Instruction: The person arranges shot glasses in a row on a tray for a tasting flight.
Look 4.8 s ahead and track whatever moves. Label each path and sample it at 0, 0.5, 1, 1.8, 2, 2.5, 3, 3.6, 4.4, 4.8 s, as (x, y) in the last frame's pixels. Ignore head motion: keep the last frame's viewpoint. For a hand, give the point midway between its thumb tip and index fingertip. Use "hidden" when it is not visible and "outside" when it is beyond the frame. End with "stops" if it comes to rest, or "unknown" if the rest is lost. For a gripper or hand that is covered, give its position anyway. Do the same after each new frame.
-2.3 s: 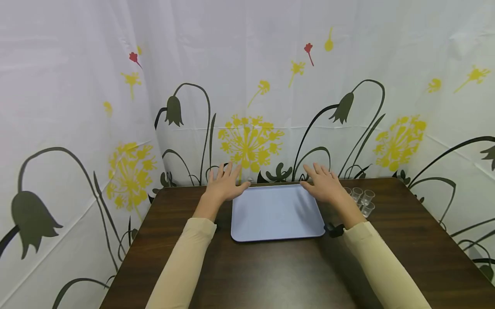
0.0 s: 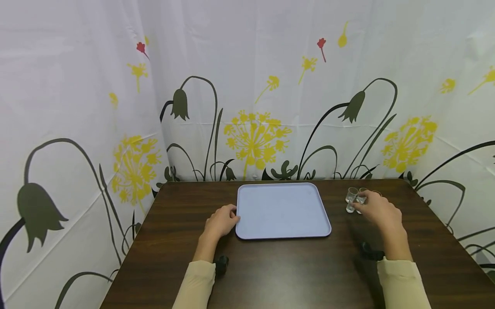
clear shot glass: (353, 206) (353, 206) (352, 206) (352, 205) (351, 204) (348, 199) (337, 195) (319, 195) (289, 197) (275, 198)
right hand: (345, 199) (344, 200) (343, 200) (341, 201) (341, 200) (338, 196) (325, 192) (307, 191) (276, 192) (265, 195)

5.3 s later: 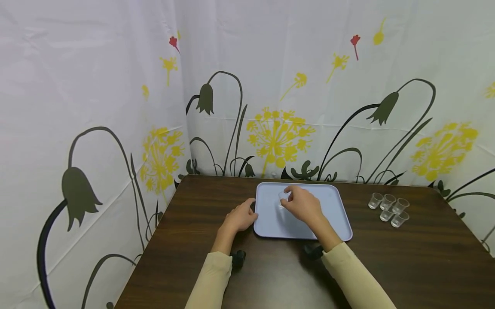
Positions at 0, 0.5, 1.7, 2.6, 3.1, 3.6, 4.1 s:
clear shot glass: (283, 200) (275, 202) stops
right hand: (273, 196) (266, 198) (264, 198) (281, 197) (300, 193) (317, 191) (338, 193)

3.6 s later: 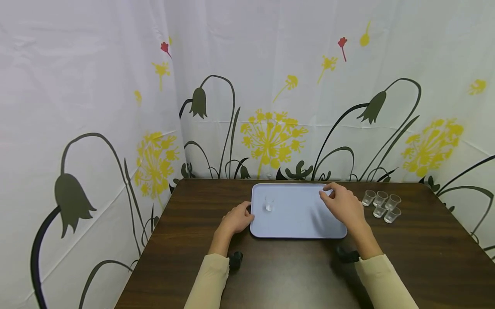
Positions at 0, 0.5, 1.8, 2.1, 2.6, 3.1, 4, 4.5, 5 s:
clear shot glass: (380, 211) (380, 211) (380, 211) (380, 211) (380, 211) (379, 211) (375, 206) (372, 201) (359, 197)
right hand: (311, 190) (332, 192) (371, 201) (371, 202) (373, 201) (372, 203) (367, 202) (362, 196) (347, 191)

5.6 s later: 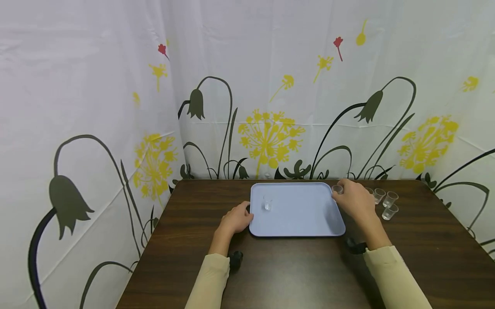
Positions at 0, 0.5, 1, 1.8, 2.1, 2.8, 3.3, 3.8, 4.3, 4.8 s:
clear shot glass: (336, 192) (316, 194) (299, 197) (283, 202) (280, 203) stops
right hand: (325, 188) (304, 189) (288, 192) (272, 197) (270, 197) (268, 198) (268, 198) (279, 197) (302, 188) (327, 185)

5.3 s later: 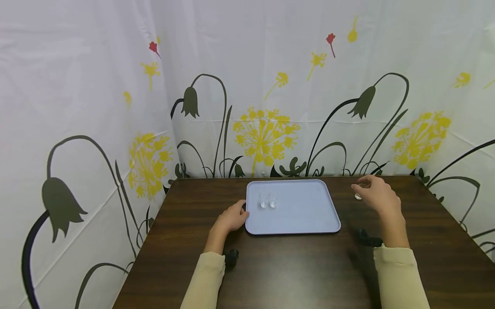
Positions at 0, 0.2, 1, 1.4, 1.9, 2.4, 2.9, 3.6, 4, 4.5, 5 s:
clear shot glass: (384, 208) (384, 208) (384, 208) (384, 208) (384, 208) (387, 209) (387, 208) (388, 207) (379, 201) (360, 196) (340, 195)
right hand: (345, 183) (354, 185) (364, 198) (364, 202) (367, 202) (372, 201) (374, 205) (374, 202) (363, 197) (344, 193) (324, 192)

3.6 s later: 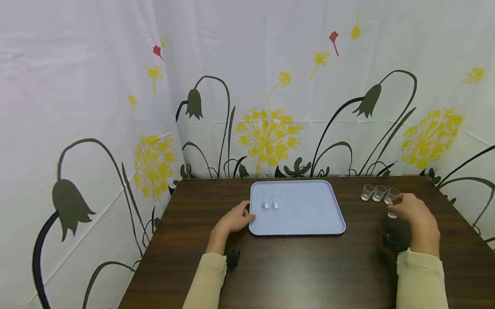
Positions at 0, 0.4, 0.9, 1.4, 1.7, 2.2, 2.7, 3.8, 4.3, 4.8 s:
clear shot glass: (394, 209) (385, 203) (364, 198) (343, 196) (336, 194) (318, 193) (302, 197) (289, 200) stops
right hand: (380, 203) (369, 198) (349, 194) (328, 193) (320, 191) (305, 190) (290, 194) (276, 198) stops

